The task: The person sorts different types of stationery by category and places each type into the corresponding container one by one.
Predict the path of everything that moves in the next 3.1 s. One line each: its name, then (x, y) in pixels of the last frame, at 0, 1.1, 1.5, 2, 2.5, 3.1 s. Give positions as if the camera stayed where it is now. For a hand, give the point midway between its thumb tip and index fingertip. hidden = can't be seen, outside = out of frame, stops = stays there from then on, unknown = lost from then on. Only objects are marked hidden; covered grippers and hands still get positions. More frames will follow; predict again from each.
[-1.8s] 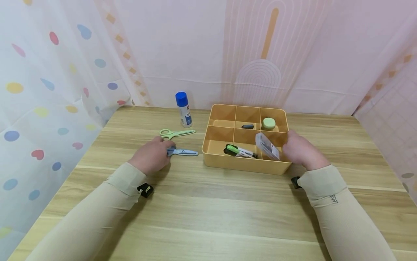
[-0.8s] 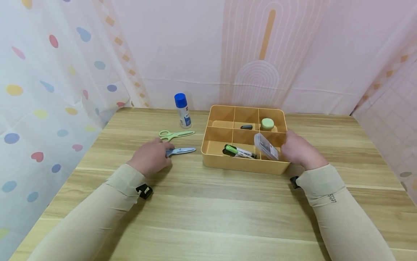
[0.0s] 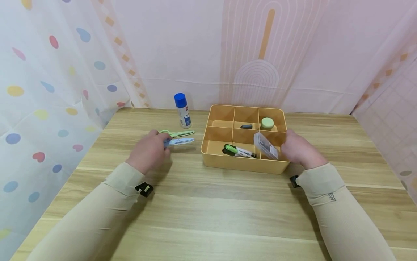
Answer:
blue scissors: (175, 142) (194, 133) (201, 135) (206, 139) (210, 141) (214, 144)
left hand: (161, 144) (179, 134) (186, 136) (190, 138) (194, 140) (196, 144)

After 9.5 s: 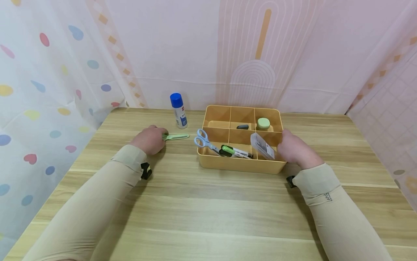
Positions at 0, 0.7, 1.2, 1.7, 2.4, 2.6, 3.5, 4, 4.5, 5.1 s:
light green scissors: (173, 136) (172, 137) (168, 134) (168, 131) (173, 128) (176, 127) (184, 130) (192, 133) (199, 139) (203, 141)
left hand: (157, 137) (156, 140) (156, 138) (156, 134) (159, 130) (161, 130) (168, 131) (176, 133) (182, 137) (186, 140)

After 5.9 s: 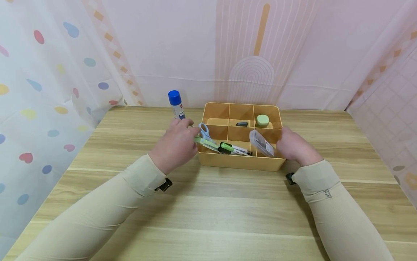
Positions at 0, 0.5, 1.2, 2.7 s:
left hand: (188, 139) (193, 141) (195, 141) (201, 134)

